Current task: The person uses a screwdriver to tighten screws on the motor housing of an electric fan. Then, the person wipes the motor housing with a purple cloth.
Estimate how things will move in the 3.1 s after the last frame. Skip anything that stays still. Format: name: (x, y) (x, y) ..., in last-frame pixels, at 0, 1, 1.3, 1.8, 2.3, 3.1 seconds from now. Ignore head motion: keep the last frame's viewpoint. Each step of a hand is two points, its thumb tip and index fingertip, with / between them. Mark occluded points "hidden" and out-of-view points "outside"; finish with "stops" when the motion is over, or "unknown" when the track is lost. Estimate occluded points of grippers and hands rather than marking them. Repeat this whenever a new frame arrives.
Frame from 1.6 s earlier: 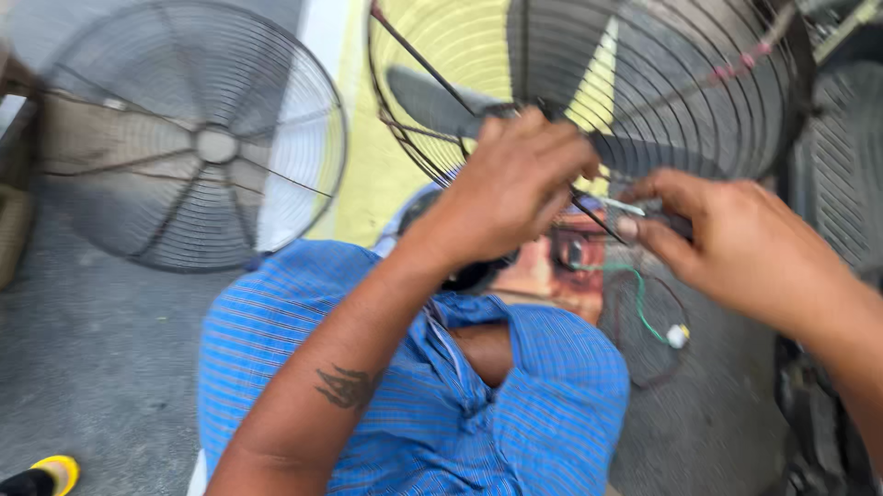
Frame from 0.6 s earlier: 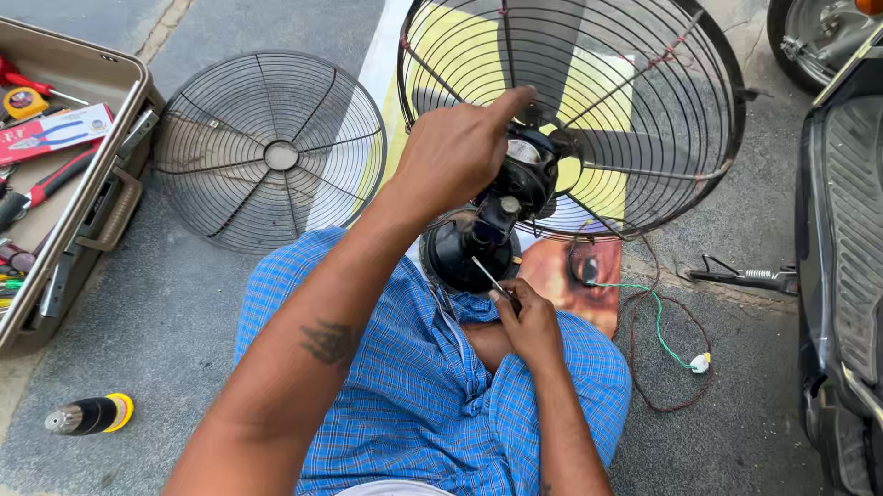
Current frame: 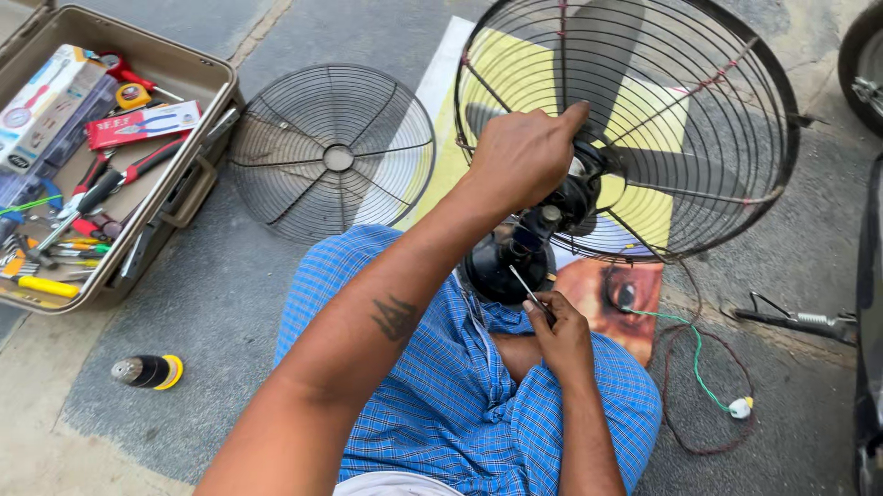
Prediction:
left hand: (558, 139)/(577, 101) (567, 214)/(597, 129) (567, 212)/(599, 125) (572, 282)/(576, 254) (518, 373)/(522, 367) (515, 371)/(512, 368)

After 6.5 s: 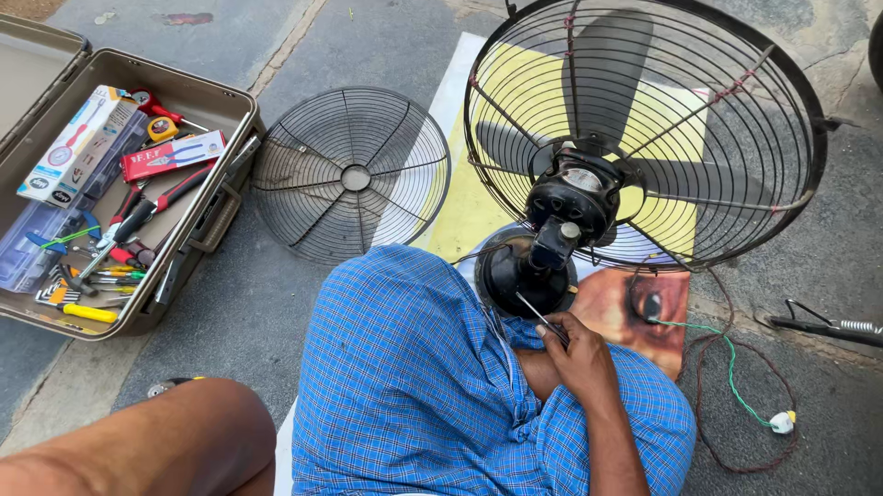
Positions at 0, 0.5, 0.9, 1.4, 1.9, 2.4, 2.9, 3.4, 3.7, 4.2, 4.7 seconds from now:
dark-handled screwdriver: (545, 321) (542, 324) (542, 325) (544, 323) (567, 315) (698, 236) (694, 224) (682, 194) (700, 197) (695, 211) (689, 209)
right hand: (539, 330)/(547, 322) (537, 331)/(544, 324) (537, 332)/(545, 325) (540, 330)/(547, 324) (567, 321)/(566, 311) (701, 249)/(707, 234) (696, 237)/(699, 216) (687, 207)/(693, 186) (694, 196)/(721, 217) (672, 215)/(696, 202) (679, 221)/(697, 202)

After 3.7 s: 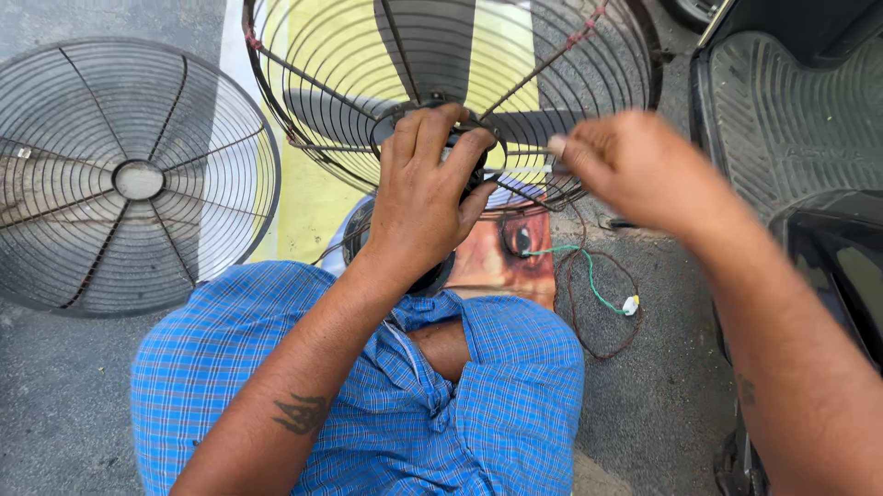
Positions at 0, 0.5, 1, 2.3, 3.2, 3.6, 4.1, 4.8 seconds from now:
dark-handled screwdriver: (555, 152) (556, 174) (551, 173) (553, 171) (546, 170) (550, 169) (551, 170) (561, 166)
right hand: (550, 153)/(575, 168) (536, 182)/(555, 163) (545, 188)/(557, 164) (544, 185)/(554, 161) (551, 185)/(554, 159) (550, 190)/(556, 166) (557, 188)/(561, 163) (567, 182)/(569, 159)

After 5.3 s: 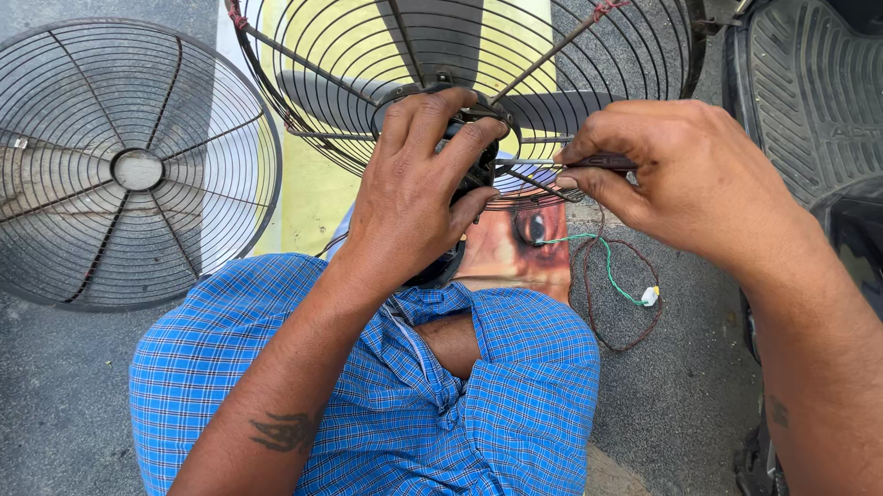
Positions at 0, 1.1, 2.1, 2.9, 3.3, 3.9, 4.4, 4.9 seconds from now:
dark-handled screwdriver: (567, 163) (565, 165) (570, 169) (449, 144) (441, 128) (351, 87) stops
left hand: (485, 199)/(499, 128) (488, 201)/(500, 130) (357, 109)/(385, 53) (382, 142)/(356, 71) (404, 138)/(403, 114) (372, 105)/(361, 85) (374, 105)/(365, 89) (380, 105)/(365, 93)
right hand: (573, 184)/(578, 157) (574, 186)/(581, 157) (587, 155)/(562, 161) (459, 175)/(464, 134) (415, 137)/(432, 116) (468, 94)/(484, 83) (462, 110)/(470, 102) (462, 113)/(469, 104)

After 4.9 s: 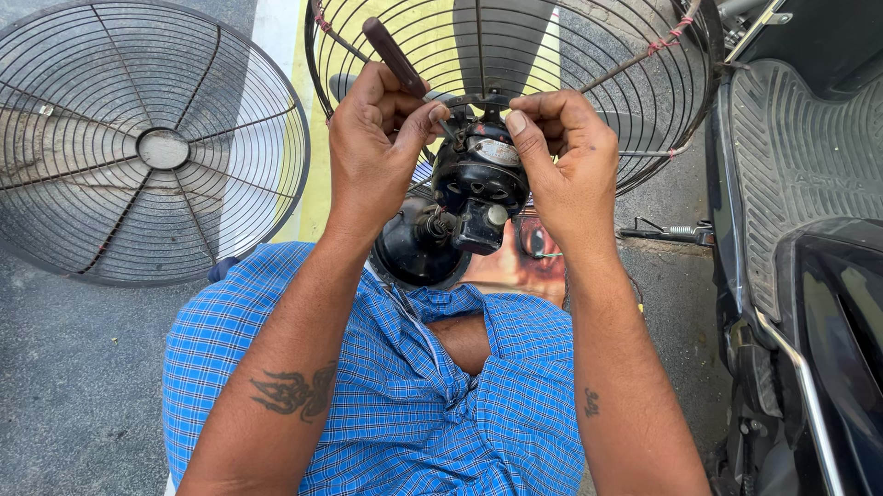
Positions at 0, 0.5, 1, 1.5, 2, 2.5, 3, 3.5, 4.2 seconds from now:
dark-handled screwdriver: (415, 85) (425, 90) (427, 85) (431, 88) (423, 83) (428, 82) (433, 79) stops
left hand: (436, 103)/(425, 91) (446, 113)/(435, 102) (445, 115)/(437, 113) (445, 118)/(439, 118) (445, 114)/(432, 122) (451, 119)/(440, 121) (449, 123)/(447, 113) (454, 131)/(453, 122) (453, 133)/(454, 122)
right hand: (512, 118)/(515, 112) (488, 79)/(492, 52) (406, 45)/(380, 16) (402, 50)/(398, 24) (402, 49)/(391, 26) (413, 44)/(395, 27) (391, 56)/(412, 46) (398, 35)/(407, 18) (401, 37)/(406, 17)

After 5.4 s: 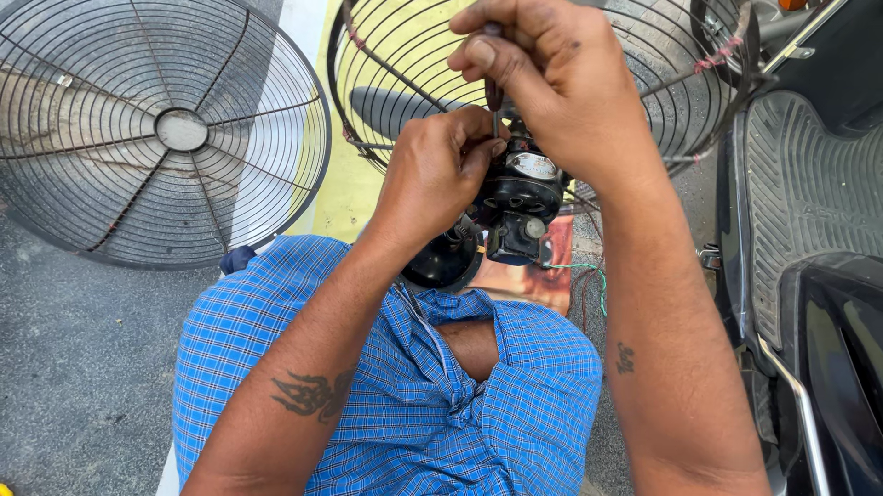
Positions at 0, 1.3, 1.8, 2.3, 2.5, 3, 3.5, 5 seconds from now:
dark-handled screwdriver: (494, 96) (488, 105) (491, 106) (490, 117) (485, 113) (484, 112) (521, 101) (494, 100)
right hand: (471, 46)/(460, 28) (460, 64)/(488, 37) (469, 77)/(490, 44) (471, 77)/(463, 52) (468, 75)/(467, 59) (459, 69)/(469, 56) (494, 103)/(517, 76) (481, 22)/(476, 89)

